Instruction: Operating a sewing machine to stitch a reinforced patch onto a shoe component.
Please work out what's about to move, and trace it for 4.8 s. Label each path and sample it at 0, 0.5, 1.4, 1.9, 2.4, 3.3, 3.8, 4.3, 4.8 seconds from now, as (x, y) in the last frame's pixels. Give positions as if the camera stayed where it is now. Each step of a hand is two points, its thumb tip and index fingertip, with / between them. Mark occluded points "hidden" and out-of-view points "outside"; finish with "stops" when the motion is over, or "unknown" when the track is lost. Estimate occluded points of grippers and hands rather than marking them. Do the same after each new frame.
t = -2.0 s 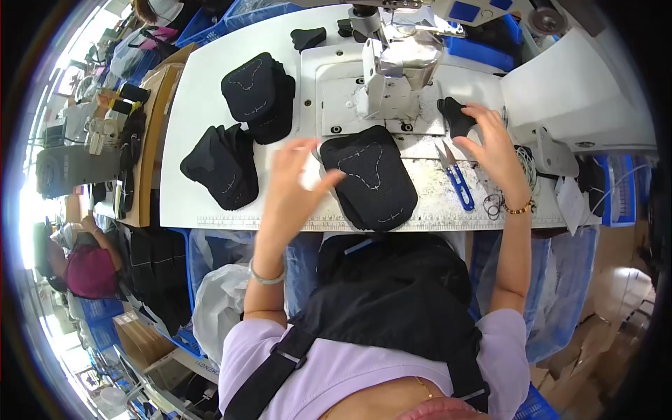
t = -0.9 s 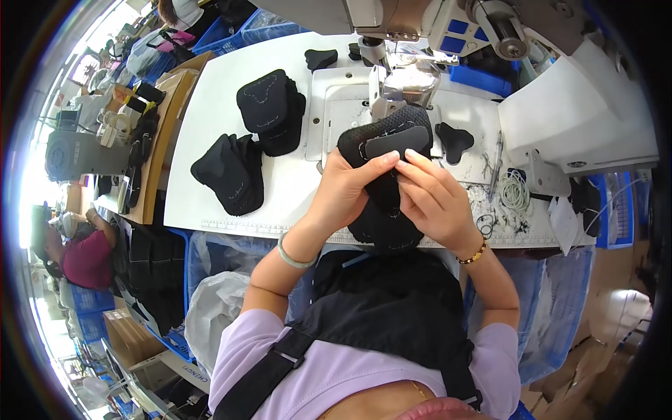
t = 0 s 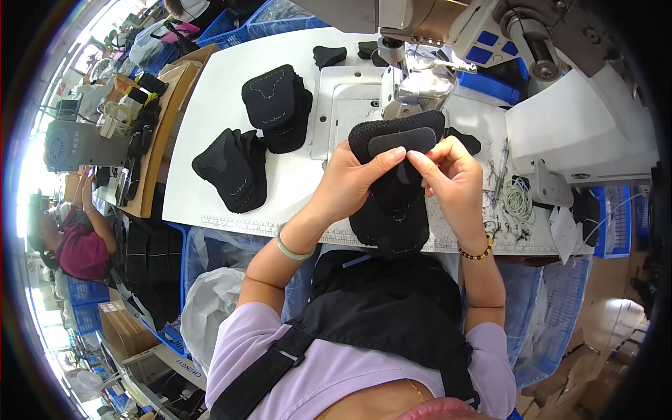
black mesh shoe tongue: (398, 166) (398, 162) (389, 107) (394, 110) (397, 109) (399, 96) (404, 94) stops
black T-shaped patch: (403, 144) (401, 142) (392, 79) (398, 87) (397, 87) (370, 70) (364, 83) (372, 85) (376, 97)
left hand: (400, 149)/(406, 141) (394, 141)/(402, 138) (379, 66)/(388, 63) (388, 75)/(393, 75) (388, 78)/(394, 76) (384, 73)/(394, 72) (398, 80)/(396, 74) (327, 80)/(357, 72) (372, 76)/(382, 69)
right hand: (412, 158)/(426, 165) (439, 154)/(451, 156) (407, 134)/(411, 100) (416, 128)/(413, 97) (414, 132)/(413, 98) (438, 129)/(423, 104) (451, 115)/(439, 92) (456, 102)/(452, 86) (466, 104)/(475, 96)

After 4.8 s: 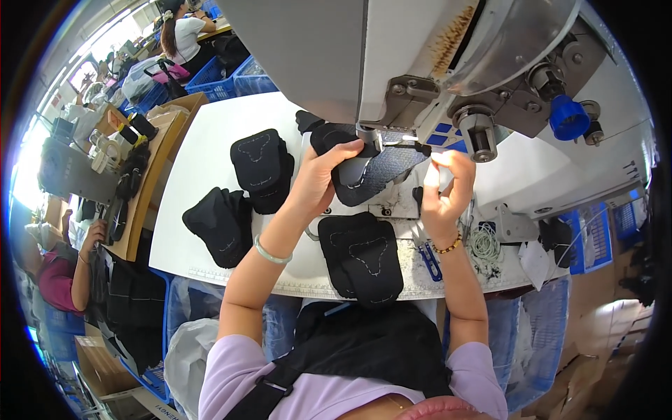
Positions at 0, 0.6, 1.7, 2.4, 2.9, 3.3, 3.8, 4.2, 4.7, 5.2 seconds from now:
black mesh shoe tongue: (380, 164) (382, 163) (388, 167) (375, 162) (377, 156) (378, 158) (382, 159) (364, 165) (385, 174) (382, 167)
black T-shaped patch: (354, 166) (377, 176) (389, 178) (373, 158) (368, 153) (370, 153) (357, 161) (346, 167) (383, 182) (380, 167)
left hand: (351, 146)/(359, 139) (364, 158)/(367, 155) (362, 189)/(380, 171) (353, 158)/(366, 149) (351, 157)/(362, 147) (349, 160)/(363, 150) (350, 176)/(361, 161) (342, 173)/(362, 149) (350, 194)/(377, 166) (348, 179)/(374, 156)
right hand: (433, 166)/(440, 159) (400, 189)/(399, 185) (415, 187)/(409, 182) (390, 184)/(386, 171) (386, 179)/(386, 163) (382, 182)/(386, 167) (390, 179)/(390, 165) (391, 172)/(394, 157) (384, 208)/(389, 201) (394, 197)/(391, 186)

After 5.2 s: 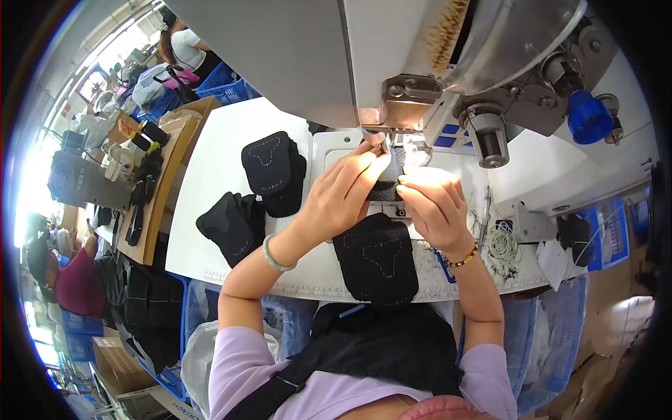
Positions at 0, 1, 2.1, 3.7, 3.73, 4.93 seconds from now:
black mesh shoe tongue: (392, 168) (371, 149) (367, 180) (385, 181) (384, 179) (356, 151)
black T-shaped patch: (390, 168) (366, 145) (358, 149) (376, 156) (373, 153) (350, 135)
left hand: (357, 181)/(383, 158) (355, 126)/(361, 125) (366, 152)/(377, 141) (378, 157)/(380, 149) (375, 155)/(379, 148) (325, 125)/(329, 125)
right hand: (405, 199)/(401, 188) (395, 175)/(394, 158) (393, 198)/(386, 185) (422, 191)/(414, 174) (422, 191)/(413, 175) (458, 156)/(464, 147)

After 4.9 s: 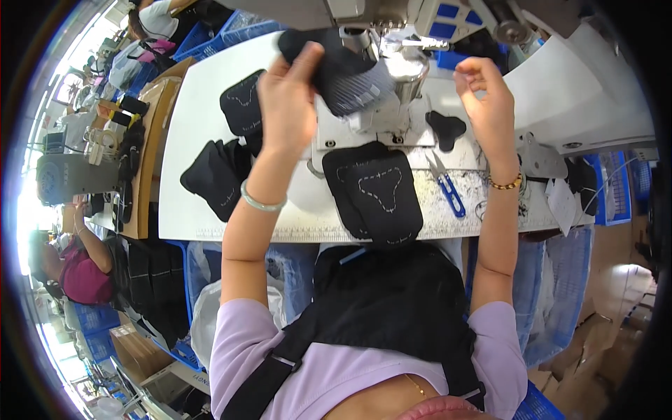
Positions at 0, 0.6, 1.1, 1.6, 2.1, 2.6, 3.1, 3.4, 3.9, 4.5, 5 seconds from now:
black mesh shoe tongue: (341, 73) (212, 183) stops
black T-shaped patch: (334, 58) (247, 129) (205, 177) stops
black mesh shoe tongue: (379, 196) (379, 196) (377, 201) (374, 184) (381, 154) (381, 152) (379, 153) (371, 147) (358, 109) (366, 98) (371, 94)
black T-shaped patch: (446, 128) (442, 129) (388, 179) (385, 156) (392, 131) (385, 130) (382, 130) (374, 121) (359, 83) (364, 76) (370, 80)
left hand: (305, 52)/(309, 52) (256, 178)/(235, 168) (365, 189)/(355, 165) (372, 161)/(372, 153) (384, 138)/(391, 131) (381, 137)/(388, 131) (376, 134)/(386, 128) (368, 124)/(380, 116) (331, 79)/(342, 77) (353, 62)/(361, 56) (364, 70)/(369, 69)
right hand: (459, 81)/(465, 72) (453, 146)/(457, 137) (394, 209)/(393, 200) (392, 198)/(391, 186) (401, 145)/(416, 140) (394, 144)/(411, 150) (392, 143)/(409, 149) (418, 141)/(428, 130) (379, 131)/(370, 100) (391, 123)/(385, 91) (393, 122)/(390, 93)

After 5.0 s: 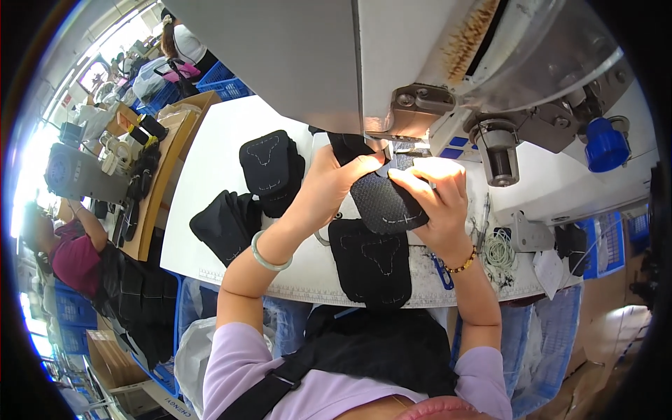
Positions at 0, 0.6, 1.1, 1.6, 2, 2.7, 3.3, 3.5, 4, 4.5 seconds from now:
black mesh shoe tongue: (382, 187) (377, 175) (383, 174) (389, 170) (383, 171) (385, 176) (381, 173) (386, 176) (396, 175) (398, 173)
black T-shaped patch: (382, 166) (366, 149) (354, 147) (350, 159) (354, 158) (370, 180) (378, 173) (388, 176) (397, 182) (400, 183)
left hand: (377, 154)/(382, 153) (371, 148)/(383, 144) (371, 155)/(377, 149) (378, 158)/(380, 153) (326, 127)/(357, 135) (367, 159)/(374, 152) (334, 182)/(336, 167) (349, 198)/(366, 176) (373, 192)/(386, 180) (377, 189)/(388, 179)
right hand: (396, 202)/(397, 176) (412, 202)/(393, 177) (418, 199)/(408, 180) (443, 172)/(431, 149) (435, 167)/(436, 156) (418, 187)/(417, 180) (413, 194)/(411, 187) (412, 195)/(406, 186) (415, 194)/(412, 187) (420, 197)/(417, 189)

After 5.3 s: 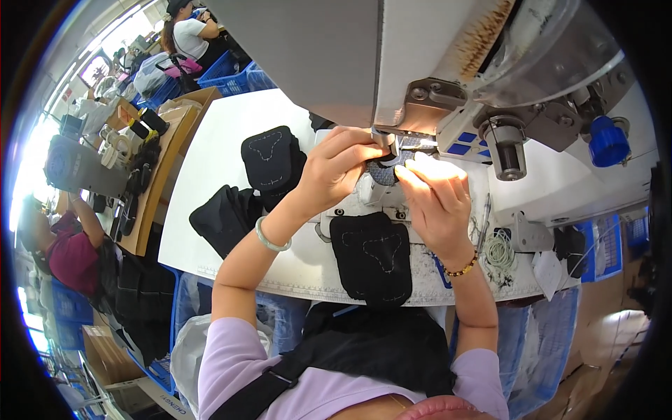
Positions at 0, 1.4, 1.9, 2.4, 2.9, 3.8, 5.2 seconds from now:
black mesh shoe tongue: (387, 164) (398, 162) (380, 173) (389, 177) (395, 181) (389, 166) (358, 177)
black T-shaped patch: (385, 160) hidden (362, 173) (378, 184) (394, 184) (387, 157) (366, 141)
left hand: (365, 159)/(381, 150) (365, 176)/(376, 164) (353, 172)/(381, 157) (350, 189)/(380, 166) (370, 195)/(385, 165) (368, 161)/(378, 146) (364, 146)/(380, 138)
right hand: (404, 188)/(398, 174) (406, 176)/(410, 162) (409, 177)/(415, 162) (389, 210)/(392, 204) (407, 209)/(407, 198) (407, 187)/(403, 174) (392, 192)/(384, 175)

